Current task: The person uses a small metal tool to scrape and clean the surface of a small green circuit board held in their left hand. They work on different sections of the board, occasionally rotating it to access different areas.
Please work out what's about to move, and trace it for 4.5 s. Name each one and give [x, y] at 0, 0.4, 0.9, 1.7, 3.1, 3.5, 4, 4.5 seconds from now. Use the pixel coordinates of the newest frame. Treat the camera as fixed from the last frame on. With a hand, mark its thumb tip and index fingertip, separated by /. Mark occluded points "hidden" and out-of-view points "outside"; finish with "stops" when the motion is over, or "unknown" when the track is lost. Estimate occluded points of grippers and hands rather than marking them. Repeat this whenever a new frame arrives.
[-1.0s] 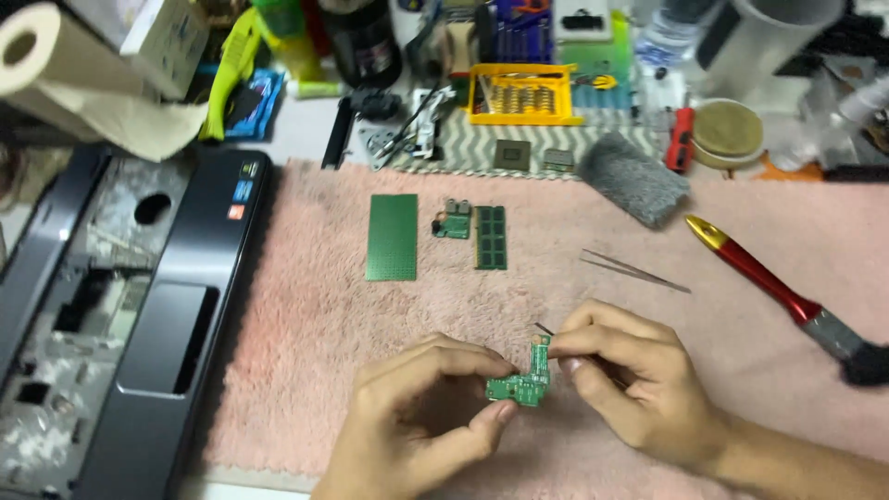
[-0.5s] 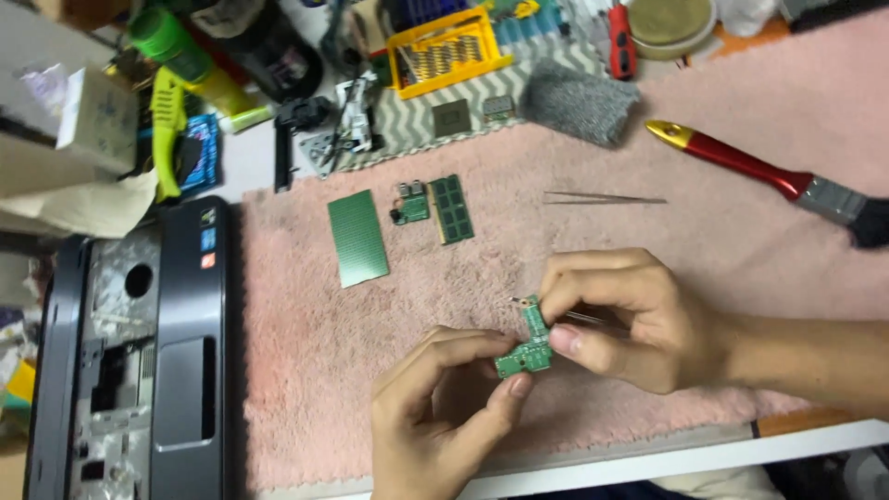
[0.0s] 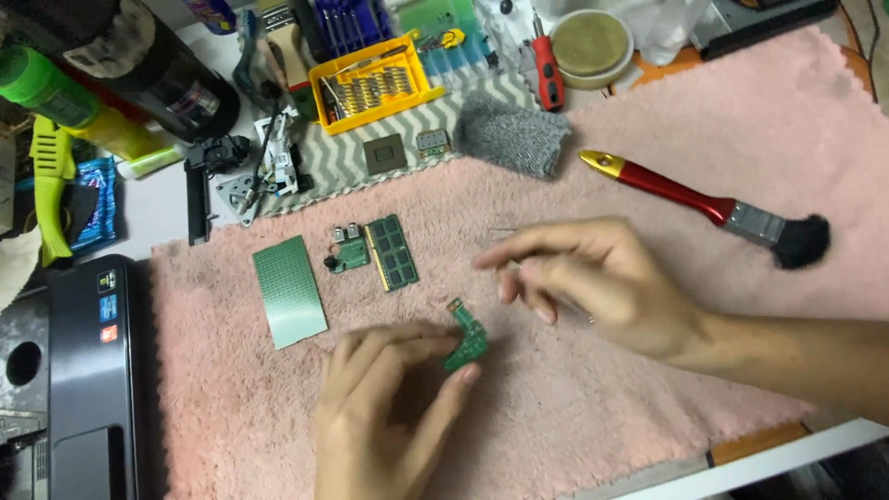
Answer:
small L-shaped green circuit board: [468, 340] [490, 301] [490, 311] [490, 299] [482, 288] [485, 291] [475, 291] [473, 291]
thin metal screwdriver tool: [569, 303] [600, 218] [545, 211] [520, 217] [506, 238] [509, 245] stops
left hand: [477, 371]/[458, 345] [521, 351]/[466, 306] [514, 349]/[478, 297] [503, 339]/[488, 278] [494, 310]/[482, 271] [499, 316]/[484, 272] [488, 317]/[477, 272] [486, 315]/[477, 272]
right hand: [524, 273]/[482, 270] [557, 232]/[514, 216] [535, 241]/[523, 209] [509, 273]/[498, 154] [503, 291]/[491, 190] [503, 294]/[499, 207] [503, 295]/[501, 194] [504, 293]/[502, 189]

